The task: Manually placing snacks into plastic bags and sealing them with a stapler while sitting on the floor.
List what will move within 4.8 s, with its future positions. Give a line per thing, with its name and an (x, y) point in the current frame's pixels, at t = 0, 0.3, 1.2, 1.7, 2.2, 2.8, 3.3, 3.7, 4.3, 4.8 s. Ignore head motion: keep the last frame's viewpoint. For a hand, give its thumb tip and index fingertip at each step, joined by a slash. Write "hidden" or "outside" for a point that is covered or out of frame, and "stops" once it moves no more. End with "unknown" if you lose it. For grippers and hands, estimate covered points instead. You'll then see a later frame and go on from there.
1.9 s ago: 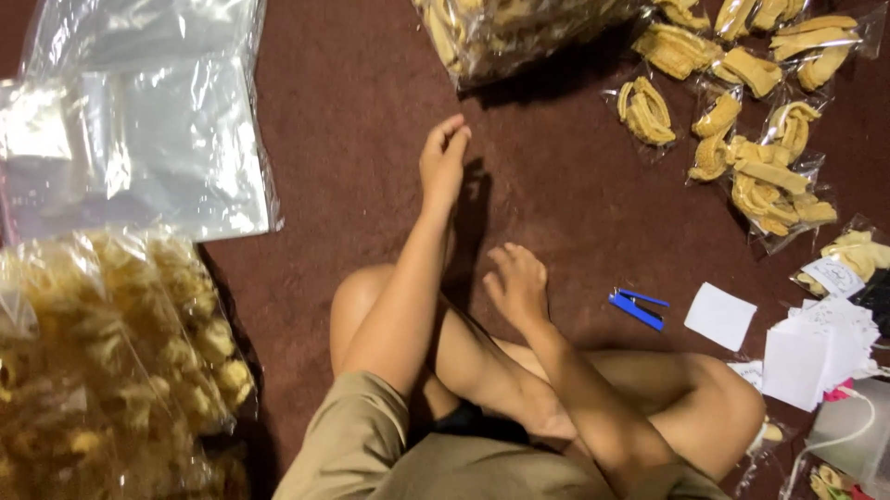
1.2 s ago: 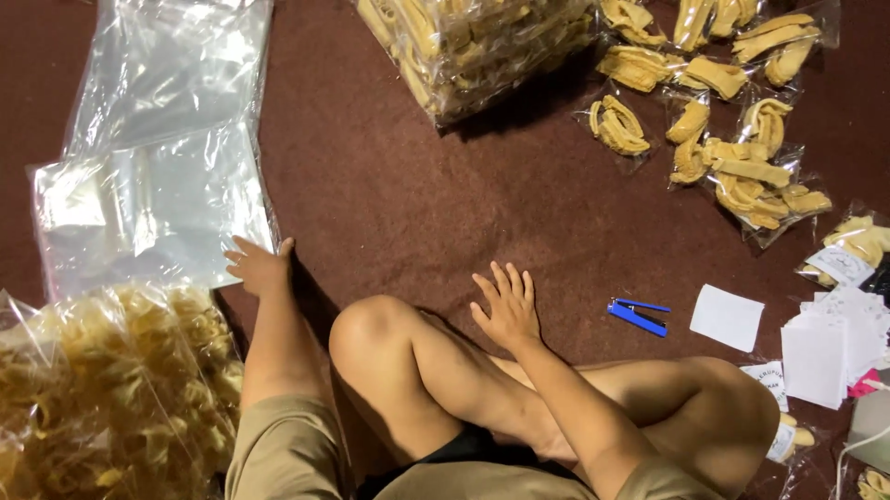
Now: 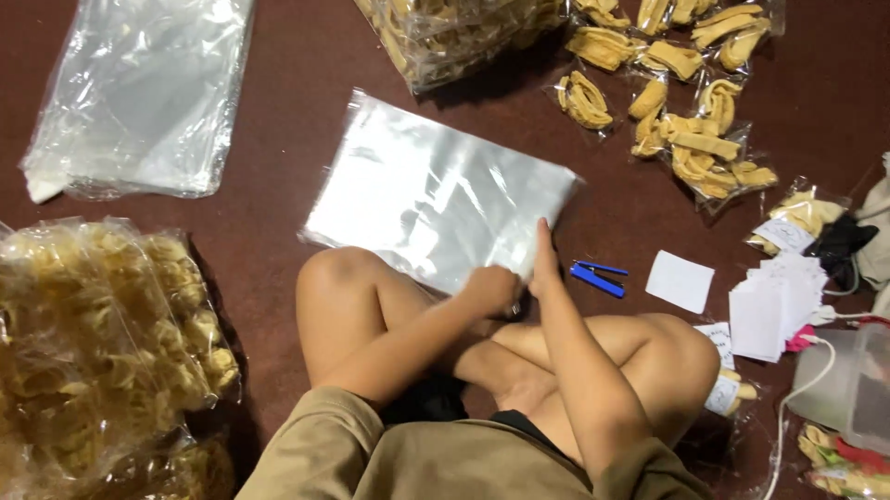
pack of clear plastic bags with yellow label: (438, 197) (507, 204) (465, 170) (467, 167) (469, 165) (467, 169) (470, 165) (458, 162) stops
left hand: (513, 298)/(503, 297) (518, 272)/(514, 265) (509, 272)/(503, 261) (506, 252)/(501, 254) (509, 245)/(507, 244) (501, 245)/(509, 224) (503, 235)/(508, 219) (459, 195)/(460, 184) (486, 213)/(487, 201) (491, 219)/(493, 207)
right hand: (545, 212)/(540, 230) (576, 243)/(578, 248) (565, 242)/(573, 257) (526, 259)/(526, 247) (523, 247)/(533, 249) (528, 255)/(533, 250) (508, 249)/(513, 236) (582, 236)/(578, 230) (493, 280)/(488, 269) (491, 269)/(495, 267)

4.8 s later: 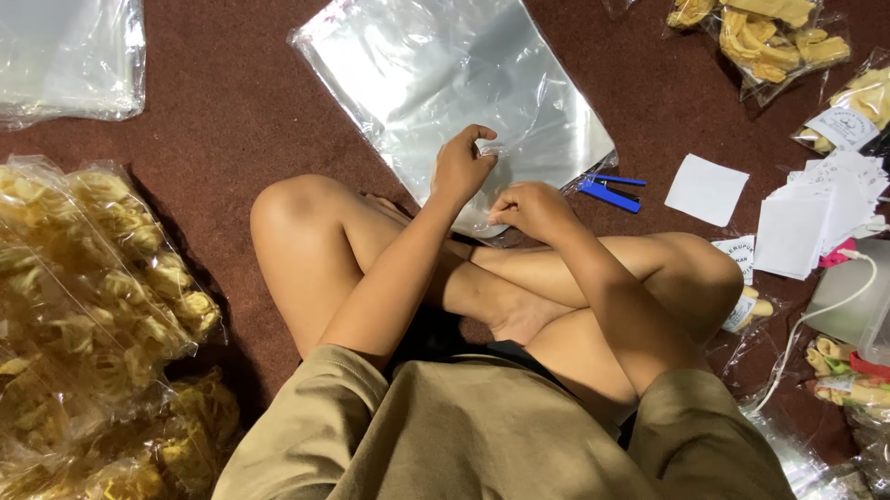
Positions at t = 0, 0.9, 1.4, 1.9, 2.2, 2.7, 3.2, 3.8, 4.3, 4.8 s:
pack of clear plastic bags with yellow label: (452, 100) (451, 99) (459, 100) (460, 100) (443, 106) (419, 76) (424, 91) (328, 34) outside (95, 55)
single clear plastic bag: hidden (541, 184) (682, 150) outside (821, 44) (825, 35) (818, 48) (804, 42) (782, 60) (762, 57)
left hand: (491, 159)/(493, 142) (494, 158)/(490, 143) (513, 222)/(515, 196) (494, 259)/(477, 238) (466, 257)/(467, 243) (303, 89)/(288, 69) (350, 104)/(320, 108) (241, 67)/(225, 40) outside (369, 76)/(359, 60)
right hand: (493, 221)/(498, 218) (584, 164)/(585, 161) unknown

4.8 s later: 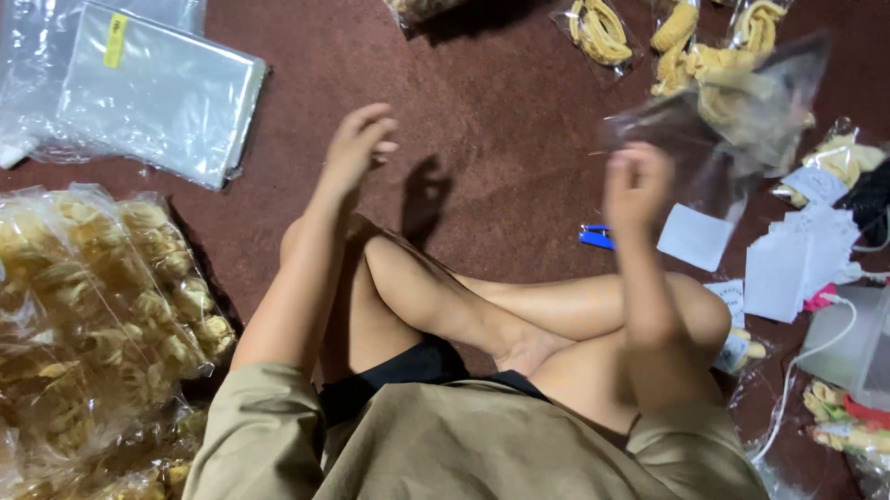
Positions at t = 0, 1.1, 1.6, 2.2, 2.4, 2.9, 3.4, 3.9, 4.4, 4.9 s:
single clear plastic bag: (723, 118) (529, 167) (516, 179) (521, 177) (527, 151) (513, 163) (508, 187) (524, 181) (556, 164) (513, 173)
left hand: (391, 122)/(383, 109) (482, 201)/(481, 194) (467, 168)/(464, 149) (500, 185)/(492, 187) (490, 128)/(495, 133) (472, 247)/(505, 261) (484, 284)/(492, 266) (476, 266)/(488, 222) (480, 205)/(478, 140) (445, 245)/(457, 192)
right hand: (621, 156)/(619, 156) (567, 174)/(562, 161) (467, 240)/(454, 206) (492, 203)/(502, 184) (554, 130)/(549, 128) (476, 213)/(471, 214) (533, 235)/(526, 228) (500, 277)/(493, 259) (529, 130)/(579, 55) (497, 209)/(515, 153)

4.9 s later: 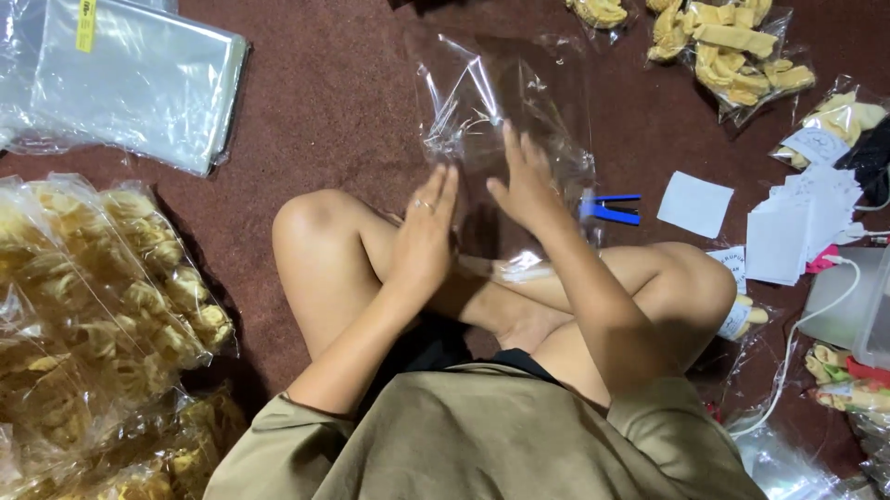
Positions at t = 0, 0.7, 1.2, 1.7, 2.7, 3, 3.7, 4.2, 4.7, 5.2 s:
single clear plastic bag: (508, 146) (509, 125) (507, 131) (502, 141) (505, 122) (503, 120) (501, 134) stops
small packet of curved yellow snack strips: (598, 11) (598, 11) (598, 11) (598, 11) outside outside (717, 146) (701, 161) (649, 186) (601, 220)
left hand: (440, 226)/(450, 169) (454, 219)/(432, 172) (431, 232)/(467, 157) (457, 247)/(493, 193) (466, 240)/(487, 177) stops
right hand: (493, 186)/(510, 124) (498, 176)/(522, 111) (499, 198)/(499, 134) (677, 108)/(678, 76) (619, 22)/outside (592, 41)/(628, 6) (770, 135)/(703, 91) (735, 137)/(697, 119) (662, 160)/(654, 121) (601, 195)/(570, 134)

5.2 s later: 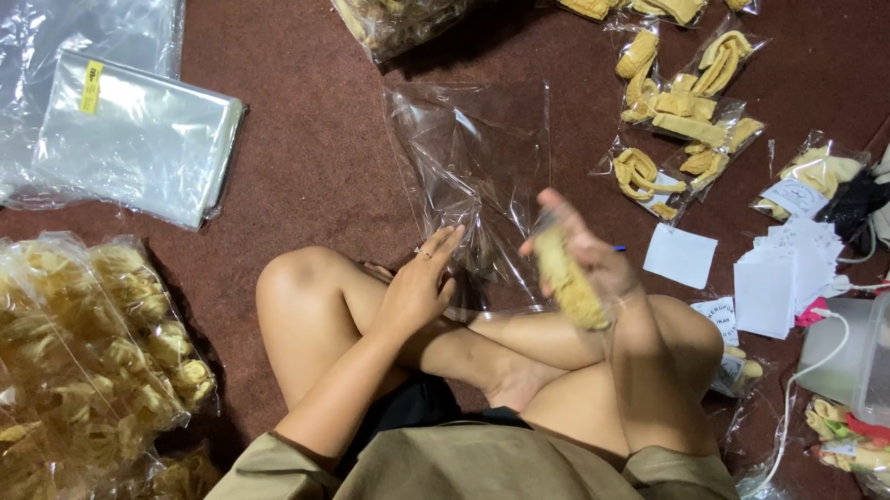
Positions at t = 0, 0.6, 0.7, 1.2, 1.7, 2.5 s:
single clear plastic bag: (473, 194) (469, 193) (469, 189) (477, 192) (475, 184) (488, 255)
small packet of curved yellow snack strips: (567, 275) (522, 317) (519, 307) (485, 244) (487, 144) (509, 178)
left hand: (447, 288)/(460, 230) (446, 291)/(459, 227) (445, 296)/(460, 228) (469, 323)/(508, 271) (529, 388)/(562, 325) (435, 196)/(439, 217)
right hand: (570, 249)/(541, 190) (499, 304)/(474, 259) (497, 287)/(486, 243) (481, 228)/(504, 182) (478, 122)/(487, 59) (484, 197)/(500, 142)

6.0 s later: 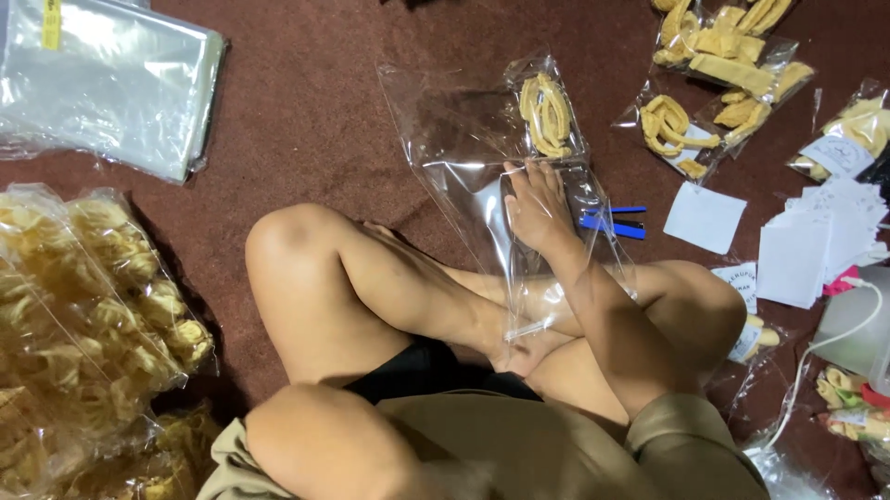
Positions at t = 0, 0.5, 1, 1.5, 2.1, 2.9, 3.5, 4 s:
single clear plastic bag: (508, 194) (518, 171) (509, 134) (493, 150) (508, 162) (507, 175) (513, 176) (518, 182)
small packet of curved yellow snack strips: (545, 114) (552, 100) (543, 95) (513, 78) (513, 71) (533, 83) (536, 75) (543, 91)
left hand: outside/(480, 445) (561, 290)/(569, 235) (571, 274)/(568, 225) (561, 308)/(578, 259) (481, 212)/(503, 209) (427, 124)/(428, 149) (423, 133)/(437, 143) (425, 132)/(435, 144)
right hand: (510, 200)/(509, 164) (520, 164)/(525, 120) (542, 121)/(543, 70) (519, 122)/(500, 87) (527, 121)/(499, 79) (510, 127)/(493, 92) (528, 133)/(495, 100) (559, 272)/(548, 239)

